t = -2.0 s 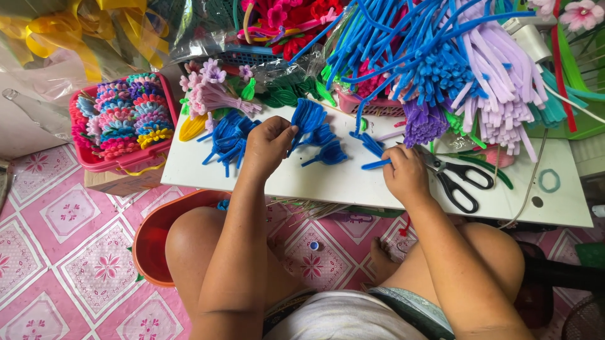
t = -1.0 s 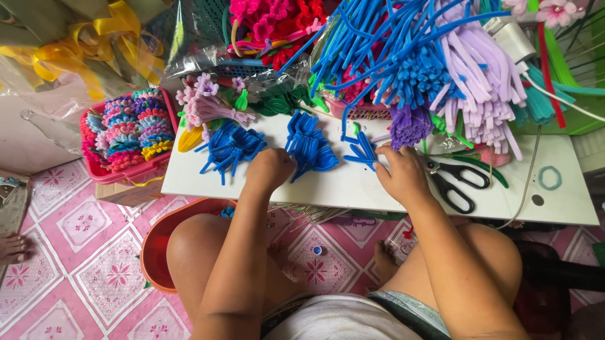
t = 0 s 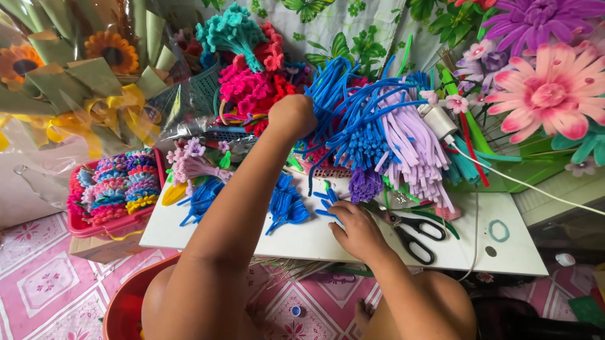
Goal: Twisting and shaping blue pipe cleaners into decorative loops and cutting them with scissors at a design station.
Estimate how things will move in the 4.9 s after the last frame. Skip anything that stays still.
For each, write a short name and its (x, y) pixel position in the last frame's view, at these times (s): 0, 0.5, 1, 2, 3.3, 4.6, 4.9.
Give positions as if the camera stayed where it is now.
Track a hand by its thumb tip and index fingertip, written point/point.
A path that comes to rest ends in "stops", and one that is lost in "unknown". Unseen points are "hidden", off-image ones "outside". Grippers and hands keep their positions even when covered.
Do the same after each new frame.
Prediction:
long blue pipe cleaner: hidden (273, 65) (268, 166) (278, 175) (271, 190) (279, 170) (310, 108)
left hand: (308, 117)/(303, 111) (217, 87)/(211, 88) (221, 175)/(218, 167) (195, 178)/(190, 170) (194, 180)/(192, 178) (187, 180)/(195, 167) (235, 161)/(232, 155)
right hand: (331, 225)/(327, 211) (346, 217)/(341, 204) (342, 181)/(328, 164) (363, 190)/(361, 179) (352, 214)/(351, 211) (377, 190)/(373, 177) (383, 180)/(386, 169)

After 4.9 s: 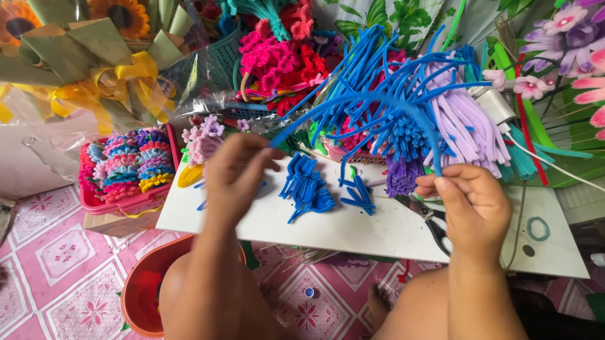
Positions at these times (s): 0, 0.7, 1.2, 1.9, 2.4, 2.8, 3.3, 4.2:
long blue pipe cleaner: (364, 95) (347, 110) (332, 117) (309, 121) (306, 119) (313, 144) (299, 168) (361, 191)
left hand: (271, 154)/(268, 147) (364, 193)/(358, 191) (361, 200)/(361, 191) (359, 195)/(356, 193) (361, 192)/(358, 192) (360, 213)/(361, 204) (305, 186)/(312, 174) (362, 205)/(374, 189)
right hand: (442, 184)/(447, 172) (374, 193)/(373, 190) (371, 207)/(367, 200) (374, 209)/(369, 198) (365, 207)/(363, 204) (373, 219)/(372, 222) (378, 239)/(373, 244) (365, 217)/(374, 223)

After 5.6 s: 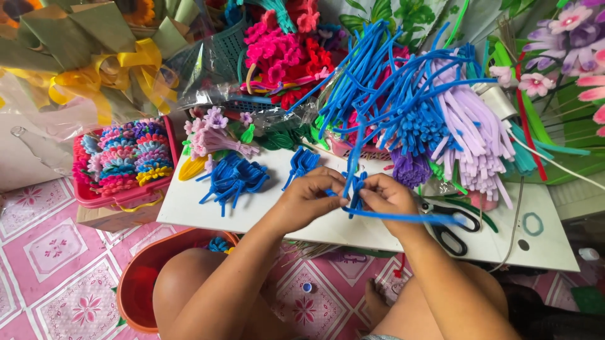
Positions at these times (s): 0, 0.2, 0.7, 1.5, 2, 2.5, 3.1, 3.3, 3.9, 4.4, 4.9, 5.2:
long blue pipe cleaner: (344, 203) (361, 213) (362, 213) (367, 202) (365, 201) (370, 199) (377, 199) (373, 201) (362, 207) (365, 212) (362, 206) (357, 199)
short blue pipe cleaner piece: (356, 195) (361, 209) (373, 212) (370, 210) (366, 209) (373, 212) (374, 209) (374, 211) (361, 226) (361, 215) (360, 204) (360, 198)
left hand: (347, 204)/(344, 200) (362, 213)/(361, 210) (364, 213)/(362, 213) (366, 194)/(361, 195) (364, 188)/(360, 191) (369, 197)/(363, 201) (373, 198)/(367, 207) (366, 202)/(361, 209) (359, 211)/(354, 215) (367, 208)/(361, 210) (361, 205)/(354, 208) (356, 198)/(346, 201)
right hand: (361, 193)/(362, 194) (371, 200)/(371, 201) (376, 200)/(371, 190) (375, 201)/(373, 188) (375, 207)/(374, 199) (379, 205)/(378, 199) (382, 201)/(383, 199) (382, 203)/(379, 200) (369, 206)/(364, 204) (370, 209)/(375, 212) (372, 205)/(369, 204) (368, 210)/(368, 199)

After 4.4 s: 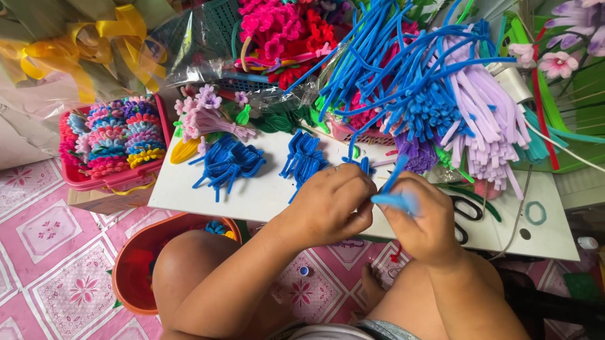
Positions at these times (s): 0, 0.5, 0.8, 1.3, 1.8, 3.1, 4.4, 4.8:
long blue pipe cleaner: (372, 198) (370, 193) (364, 184) (366, 171) (365, 167) (362, 194) (386, 194) (388, 198)
short blue pipe cleaner piece: (368, 202) (368, 190) (368, 183) (366, 179) (365, 183) (354, 211) (376, 216) (385, 218)
short blue pipe cleaner piece: hidden hidden hidden hidden hidden (367, 190) (389, 210) (391, 216)
left hand: (375, 195)/(369, 197) (369, 191)/(361, 195) (363, 184)/(353, 186) (365, 174)/(359, 180) (364, 171)/(359, 176) (365, 200)/(363, 197) (382, 195)/(376, 190) (383, 201)/(383, 194)
right hand: (378, 196)/(383, 199) (381, 191)/(377, 190) (377, 197)/(377, 185) (368, 193)/(359, 201) (365, 203)/(357, 223) (373, 202)/(371, 204) (400, 200)/(392, 186) (399, 201)/(397, 194)

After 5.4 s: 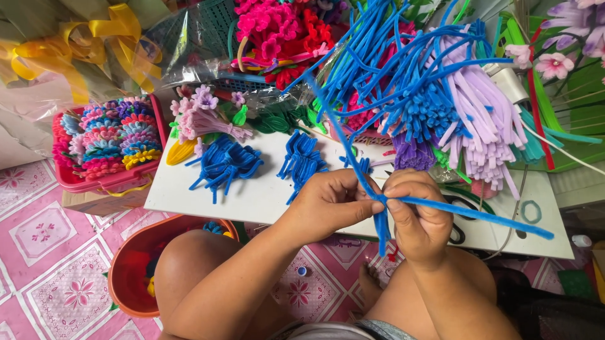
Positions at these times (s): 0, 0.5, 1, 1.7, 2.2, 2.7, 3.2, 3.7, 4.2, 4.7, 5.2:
long blue pipe cleaner: (381, 198) (365, 190) (370, 193) (368, 203) (370, 199) (364, 184) (360, 170) (356, 167) (370, 173) (372, 177) (377, 186)
short blue pipe cleaner piece: (379, 217) (360, 207) (364, 215) (355, 223) (358, 220) (357, 205) (357, 183) (355, 183) (370, 187) (371, 192) (372, 200)
short blue pipe cleaner piece: (385, 217) (371, 196) (376, 207) (370, 218) (389, 200) (367, 198) (365, 181) (363, 180) (378, 185) (380, 190) (384, 191)
left hand: (379, 212)/(378, 203) (367, 195)/(364, 195) (366, 198)/(362, 203) (366, 205)/(351, 211) (371, 198)/(357, 207) (363, 187)/(354, 191) (357, 173)/(352, 177) (352, 173)/(352, 176) (374, 185)/(380, 178) (374, 191)/(371, 184) (377, 195)/(368, 197)
right hand: (390, 197)/(386, 192) (383, 201)/(377, 194) (382, 191)/(374, 189) (377, 208)/(374, 205) (381, 197)/(382, 186) (385, 198)/(380, 188) (356, 194)/(349, 195) (365, 196)/(348, 190) (375, 200)/(363, 213) (378, 202)/(362, 210) (377, 198)/(374, 198)

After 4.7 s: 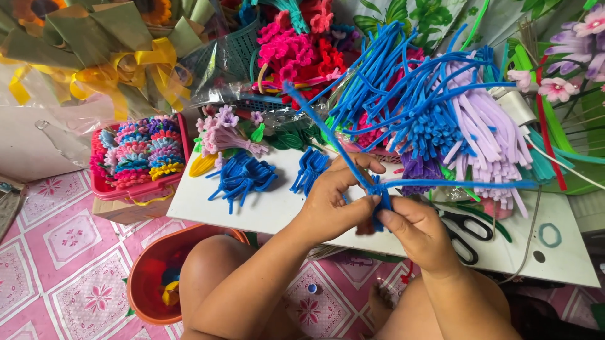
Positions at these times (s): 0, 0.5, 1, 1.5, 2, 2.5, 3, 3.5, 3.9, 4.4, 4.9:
long blue pipe cleaner: (377, 188) (381, 196) (384, 192) (381, 193) (385, 188) (386, 184) (377, 186) (338, 178) (343, 182) (372, 215) (383, 221)
short blue pipe cleaner piece: (376, 202) (377, 209) (374, 204) (370, 203) (380, 205) (388, 196) (381, 200) (343, 192) (346, 200) (366, 231) (373, 239)
short blue pipe cleaner piece: (385, 200) (388, 201) (393, 206) (390, 206) (394, 199) (396, 196) (388, 200) (355, 192) (358, 199) (373, 228) (380, 237)
short blue pipe cleaner piece: hidden hidden hidden hidden hidden hidden hidden (377, 192) (381, 190) (384, 208) (399, 217)
left hand: (378, 200)/(375, 194) (381, 204)/(373, 206) (381, 201)/(375, 201) (380, 206)/(383, 193) (389, 195)/(374, 201) (387, 189)/(374, 199) (384, 193)/(390, 188) (352, 183)/(355, 178) (355, 191)/(356, 193) (377, 223)/(360, 234) (385, 229)/(369, 240)
right hand: (383, 212)/(369, 220) (382, 207)/(380, 208) (391, 205)/(393, 197) (395, 212)/(395, 200) (386, 210)/(382, 211) (383, 207)/(371, 210) (377, 212)/(369, 223) (373, 206)/(383, 205) (387, 200)/(386, 212) (395, 229)/(397, 235) (408, 204)/(402, 198)

